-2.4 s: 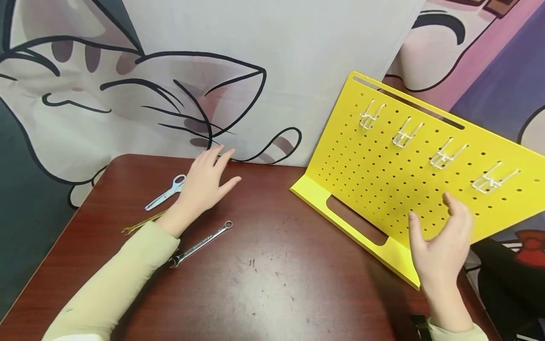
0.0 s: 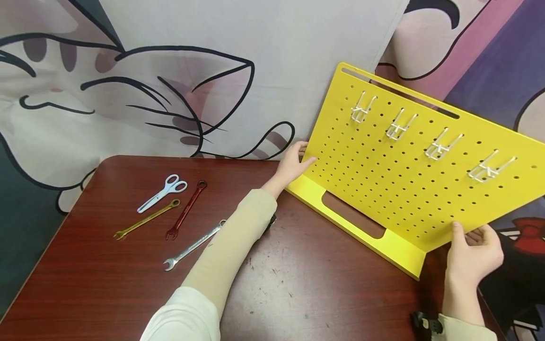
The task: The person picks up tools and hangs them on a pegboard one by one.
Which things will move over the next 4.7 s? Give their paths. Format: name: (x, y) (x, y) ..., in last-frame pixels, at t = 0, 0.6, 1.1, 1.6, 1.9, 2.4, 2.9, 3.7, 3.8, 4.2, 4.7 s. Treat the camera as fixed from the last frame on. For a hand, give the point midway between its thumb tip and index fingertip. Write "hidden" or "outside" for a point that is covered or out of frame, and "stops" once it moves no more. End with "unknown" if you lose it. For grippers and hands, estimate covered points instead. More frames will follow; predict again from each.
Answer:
yellow pegboard: (399, 167) (396, 168) (375, 159) (356, 150) (355, 149) (346, 146) (333, 142) (310, 137) stops
left hand: (312, 150) (309, 148) (290, 147) (272, 146) (271, 147) (262, 147) (250, 146) (229, 143) stops
right hand: (465, 219) (465, 219) (443, 204) (421, 187) (421, 185) (413, 178) (400, 170) (379, 164) (378, 165) (379, 165) (408, 144)

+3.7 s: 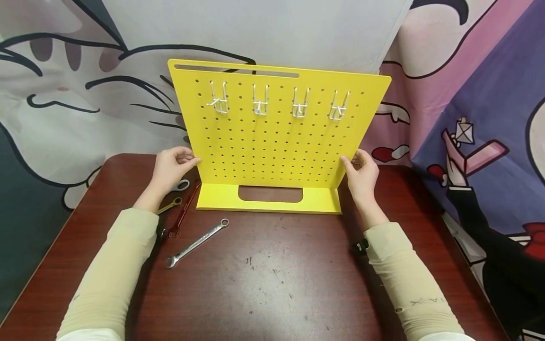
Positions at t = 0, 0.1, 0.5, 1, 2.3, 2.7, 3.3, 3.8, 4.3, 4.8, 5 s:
light blue scissors: (176, 187) (176, 187) (176, 187) (176, 187) (176, 187) (176, 187) (176, 187) (176, 187) (176, 187) (166, 193) (166, 193)
left hand: (194, 158) (194, 158) (194, 158) (195, 158) (195, 158) (194, 158) (176, 168) (159, 185) (159, 192) stops
right hand: (347, 153) (346, 153) (347, 153) (369, 130) (357, 72) stops

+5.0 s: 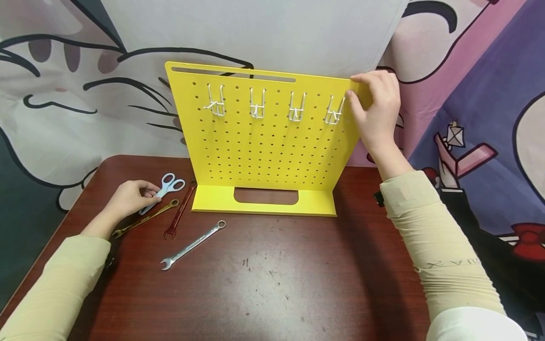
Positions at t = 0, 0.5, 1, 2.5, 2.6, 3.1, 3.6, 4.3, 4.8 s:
light blue scissors: (162, 192) (162, 190) (160, 190) (186, 134) (189, 132) (200, 130) (207, 127) (214, 126) (216, 125)
left hand: (156, 197) (153, 196) (152, 196) (184, 140) (187, 138) (199, 137) (207, 135) (211, 139) (201, 161)

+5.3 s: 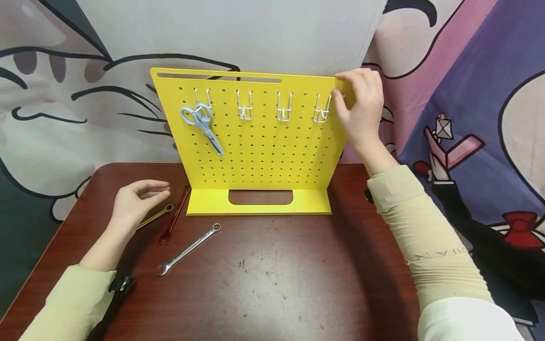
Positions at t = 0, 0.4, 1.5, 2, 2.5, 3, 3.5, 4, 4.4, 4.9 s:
gold wrench: (149, 220) (149, 220) (146, 220) (146, 221) (143, 222) (143, 221) (148, 214) (169, 203) (186, 198) (208, 186)
left hand: (164, 189) (150, 205) (150, 219) (149, 221) (148, 220) (146, 221) (152, 214) (174, 200) (191, 192) (210, 181)

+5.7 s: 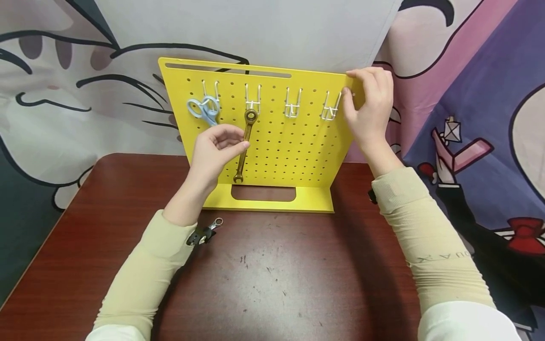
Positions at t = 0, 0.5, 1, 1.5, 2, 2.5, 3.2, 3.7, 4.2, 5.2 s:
gold wrench: (244, 147) (246, 141) (248, 140) (250, 136) (250, 134) (252, 130) stops
left hand: (244, 138) (246, 132) (247, 129) (250, 125) (248, 126) (243, 126) (219, 157) (191, 183) (177, 196) (178, 202)

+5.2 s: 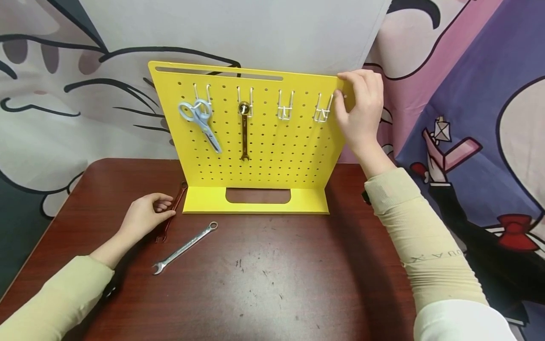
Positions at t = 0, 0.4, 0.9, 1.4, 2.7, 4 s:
red wrench: (172, 212) (172, 212) (172, 211) (171, 212) (164, 208) (212, 185)
left hand: (171, 207) (172, 207) (171, 206) (171, 207) (165, 204) (212, 184)

